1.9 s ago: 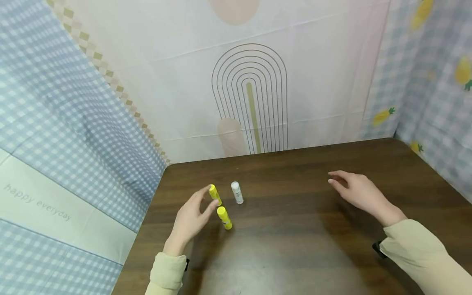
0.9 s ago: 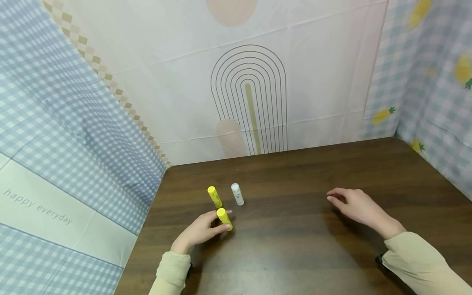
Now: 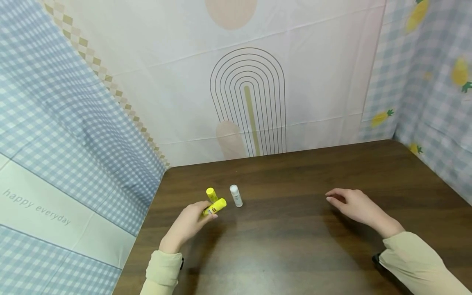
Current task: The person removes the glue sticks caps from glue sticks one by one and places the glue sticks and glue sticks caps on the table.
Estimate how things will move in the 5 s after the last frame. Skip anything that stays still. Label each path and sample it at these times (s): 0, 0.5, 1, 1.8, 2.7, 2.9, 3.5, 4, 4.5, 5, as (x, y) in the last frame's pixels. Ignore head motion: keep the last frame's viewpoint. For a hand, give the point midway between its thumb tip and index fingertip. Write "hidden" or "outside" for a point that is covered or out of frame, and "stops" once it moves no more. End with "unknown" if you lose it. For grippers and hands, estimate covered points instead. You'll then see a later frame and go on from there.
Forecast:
yellow glue stick: (211, 211) (214, 196) (238, 192) (262, 187) (266, 190) (266, 191) (267, 189) (267, 190) (269, 191) (271, 190)
yellow glue stick cap: (221, 203) (225, 194) (249, 191) (274, 186) (277, 188) (278, 189) (278, 188) (280, 189) (282, 189) (284, 189)
left hand: (216, 215) (216, 199) (238, 195) (261, 189) (266, 192) (267, 193) (266, 190) (266, 193) stops
right hand: (327, 197) (328, 197) (313, 193) (272, 189) (277, 191) (278, 192) (277, 190) (277, 192) (281, 190) (282, 191)

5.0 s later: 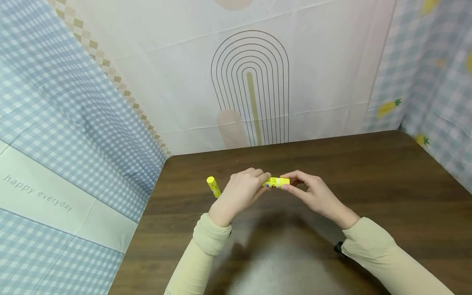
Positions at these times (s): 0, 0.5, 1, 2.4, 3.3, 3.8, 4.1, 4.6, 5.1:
yellow glue stick: (272, 183) (273, 183) (271, 184) (271, 186) (272, 187) (270, 188) (270, 189) (267, 190) (265, 192)
yellow glue stick cap: (285, 182) (287, 184) (285, 183) (287, 185) (294, 185) (310, 183) (326, 194) (340, 204) (340, 207)
right hand: (284, 184) (286, 185) (285, 184) (285, 184) (293, 186) (308, 186) (323, 197) (336, 208) (335, 210)

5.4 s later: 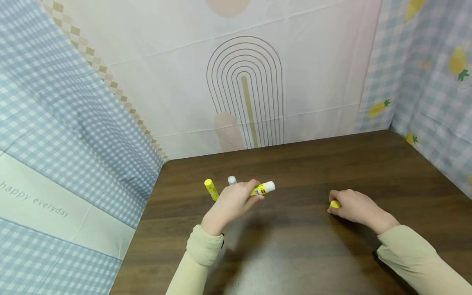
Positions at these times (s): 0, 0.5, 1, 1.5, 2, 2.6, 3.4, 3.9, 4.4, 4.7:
yellow glue stick: (260, 190) (237, 188) (220, 193) (222, 201) (223, 210) stops
left hand: (262, 194) (242, 192) (226, 196) (227, 205) (227, 210) (228, 210) (227, 211) (215, 203) (213, 195) (218, 196)

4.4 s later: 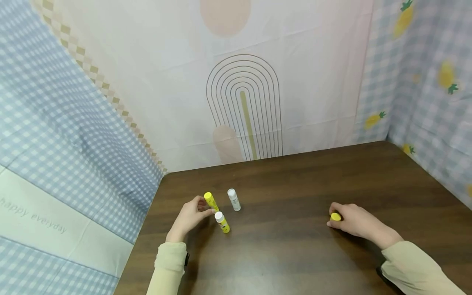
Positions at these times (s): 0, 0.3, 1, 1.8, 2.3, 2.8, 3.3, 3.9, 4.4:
yellow glue stick: (212, 204) (212, 204) (210, 203) (206, 177) (224, 176) (252, 188) (254, 192) (258, 196) (264, 196)
yellow glue stick cap: (208, 197) (208, 197) (207, 195) (217, 170) (236, 172) (263, 186) (265, 190) (268, 195) (275, 194)
left hand: (213, 206) (218, 208) (216, 206) (210, 178) (222, 175) (246, 184) (247, 187) (252, 191) (258, 191)
right hand: (330, 222) (330, 222) (330, 222) (330, 222) (330, 222) (330, 222) (328, 201) (293, 192) (272, 196)

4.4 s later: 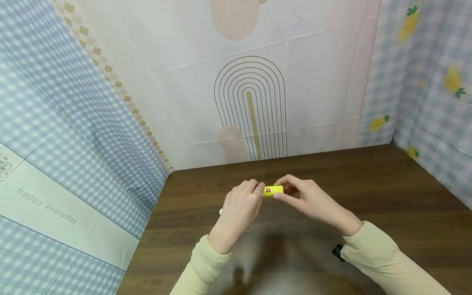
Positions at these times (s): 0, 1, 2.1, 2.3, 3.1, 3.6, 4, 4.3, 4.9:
yellow glue stick: (268, 192) (269, 195) (271, 197) (271, 194) (273, 198) stops
yellow glue stick cap: (279, 190) (280, 194) (282, 195) (282, 191) (284, 195) (284, 194) (286, 197) (285, 194) (286, 200)
left hand: (262, 189) (263, 191) (266, 194) (265, 192) (266, 196) (266, 193) (269, 197) (268, 192) (268, 197)
right hand: (276, 193) (278, 198) (278, 198) (279, 194) (280, 198) (280, 197) (281, 200) (281, 197) (283, 201)

